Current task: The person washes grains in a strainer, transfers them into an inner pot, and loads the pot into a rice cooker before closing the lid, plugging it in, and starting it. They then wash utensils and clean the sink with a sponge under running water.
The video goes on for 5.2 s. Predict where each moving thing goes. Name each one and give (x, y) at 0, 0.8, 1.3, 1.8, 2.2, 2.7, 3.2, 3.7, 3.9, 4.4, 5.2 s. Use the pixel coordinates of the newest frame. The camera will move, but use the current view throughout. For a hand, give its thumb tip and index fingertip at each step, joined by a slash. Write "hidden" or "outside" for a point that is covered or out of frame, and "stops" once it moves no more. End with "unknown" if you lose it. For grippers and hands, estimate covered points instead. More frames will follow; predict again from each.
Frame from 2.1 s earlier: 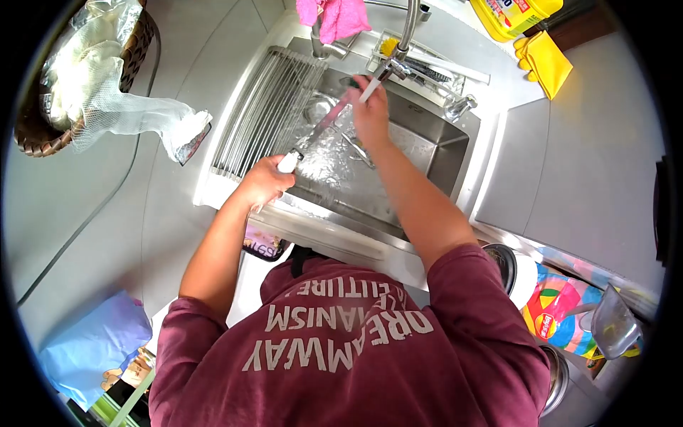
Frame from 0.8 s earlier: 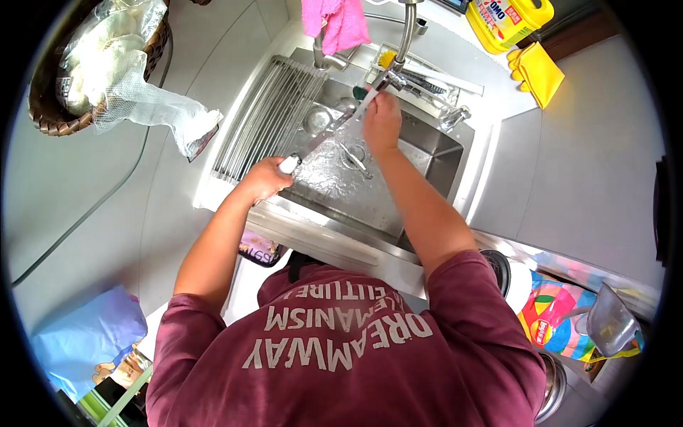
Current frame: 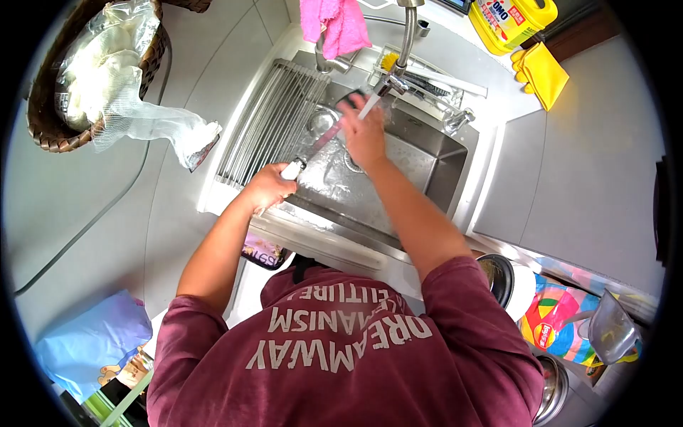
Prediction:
steel ladle with pale handle: (323, 140) (351, 134) (389, 132) (390, 132) (330, 129) (320, 137) (306, 144) (332, 147) (323, 146) (380, 166) (429, 222)
dark green scouring pad: (350, 101) (320, 155) (397, 134) (376, 130) (365, 124) (363, 128) (352, 143) (429, 72) stops
left hand: (298, 187)/(296, 184) (312, 176)/(309, 165) (370, 138)/(361, 126) (351, 144)/(343, 141) (298, 143)/(290, 129) (279, 158)/(273, 143) (268, 163)/(264, 147) (300, 164)/(293, 149) (295, 167)/(284, 153) (377, 182)/(387, 201) (416, 253)/(436, 250)
right hand: (349, 117)/(349, 104) (328, 161)/(323, 148) (401, 140)/(395, 131) (386, 137)/(375, 124) (378, 133)/(366, 119) (373, 138)/(364, 130) (367, 142)/(357, 138) (416, 108)/(410, 117) (369, 115)/(365, 121) (403, 161)/(415, 153) (427, 259)/(429, 243)

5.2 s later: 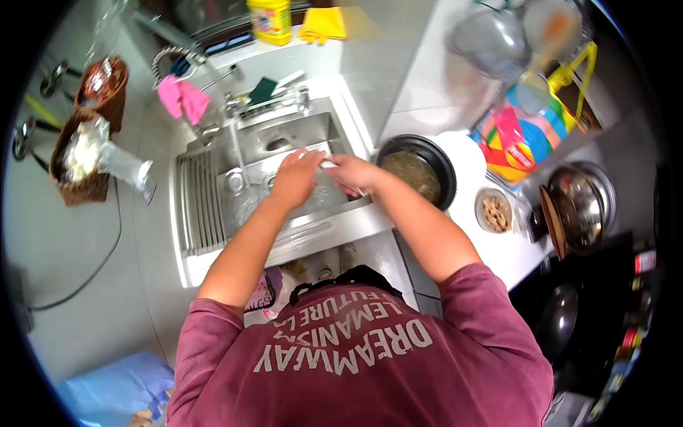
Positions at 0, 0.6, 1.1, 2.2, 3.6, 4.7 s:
steel ladle with pale handle: (327, 163) (495, 95) (529, 58) (518, 72) hidden hidden
metal mesh skimmer: (273, 185) (273, 185) (273, 185) (273, 185) (257, 182) (245, 174)
left hand: (313, 172)/(320, 157) (528, 91)/(520, 95) (564, 67)/(550, 54) (276, 165)/(281, 164) (260, 194)/(272, 199) (241, 198)/(240, 199)
right hand: (326, 172)/(325, 166) (550, 53)/(542, 51) (561, 18)/(556, 11) (289, 144)/(299, 138) (279, 182)/(284, 181) (247, 129)/(252, 138)

